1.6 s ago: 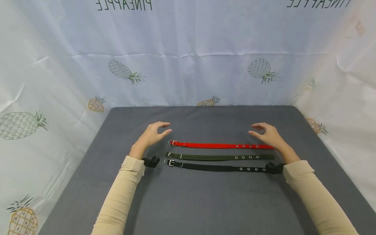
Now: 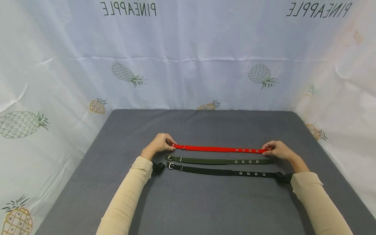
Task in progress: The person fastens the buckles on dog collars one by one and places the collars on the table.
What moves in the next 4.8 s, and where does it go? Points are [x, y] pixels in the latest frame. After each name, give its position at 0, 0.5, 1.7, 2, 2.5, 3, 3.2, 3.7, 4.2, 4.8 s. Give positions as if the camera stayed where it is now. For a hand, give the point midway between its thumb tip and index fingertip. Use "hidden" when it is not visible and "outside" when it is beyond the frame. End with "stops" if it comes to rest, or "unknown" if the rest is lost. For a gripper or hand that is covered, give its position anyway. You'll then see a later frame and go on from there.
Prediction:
red dog collar: [220, 149] [217, 146] [211, 133] [211, 133] [206, 143] [206, 147] [206, 149] [206, 150] [208, 151] [209, 156]
left hand: [174, 148] [170, 145] [160, 130] [161, 131] [170, 130] [176, 132] [180, 133] [187, 131] [195, 135] [198, 134]
right hand: [264, 154] [260, 150] [260, 138] [257, 135] [247, 131] [232, 132] [227, 132] [216, 132] [211, 136] [208, 135]

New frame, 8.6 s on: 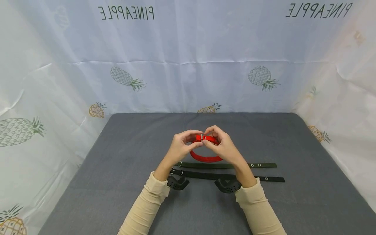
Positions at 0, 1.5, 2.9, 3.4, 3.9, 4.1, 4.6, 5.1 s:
left hand: [203, 141] [200, 139] [195, 135] [192, 132] [187, 129] [187, 128] [192, 131] [198, 136]

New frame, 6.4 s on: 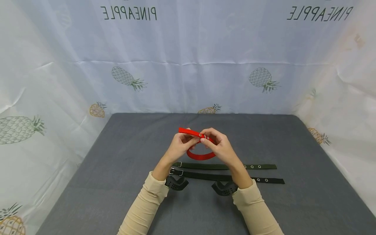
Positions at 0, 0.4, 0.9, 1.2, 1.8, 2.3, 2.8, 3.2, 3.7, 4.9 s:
right hand: [200, 138] [200, 138] [204, 136] [204, 137] [209, 134] [208, 134] [207, 135] [207, 136] [207, 139] [207, 141]

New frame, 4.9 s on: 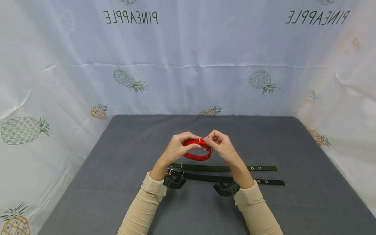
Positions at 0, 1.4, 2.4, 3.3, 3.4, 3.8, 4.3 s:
left hand: [201, 146] [201, 147] [200, 144] [202, 146] [202, 146] [199, 142] [195, 138]

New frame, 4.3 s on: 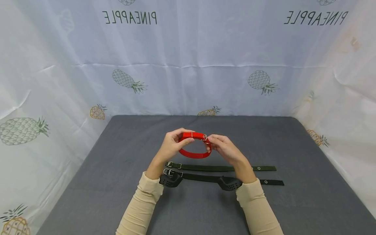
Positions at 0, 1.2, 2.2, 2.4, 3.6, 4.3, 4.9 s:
red dog collar: [194, 155] [198, 150] [196, 139] [195, 137] [193, 130] [191, 132] [190, 133]
left hand: [194, 139] [187, 134] [182, 132] stops
right hand: [207, 142] [209, 140] [206, 142] [205, 142] [196, 137] [190, 145] [188, 147]

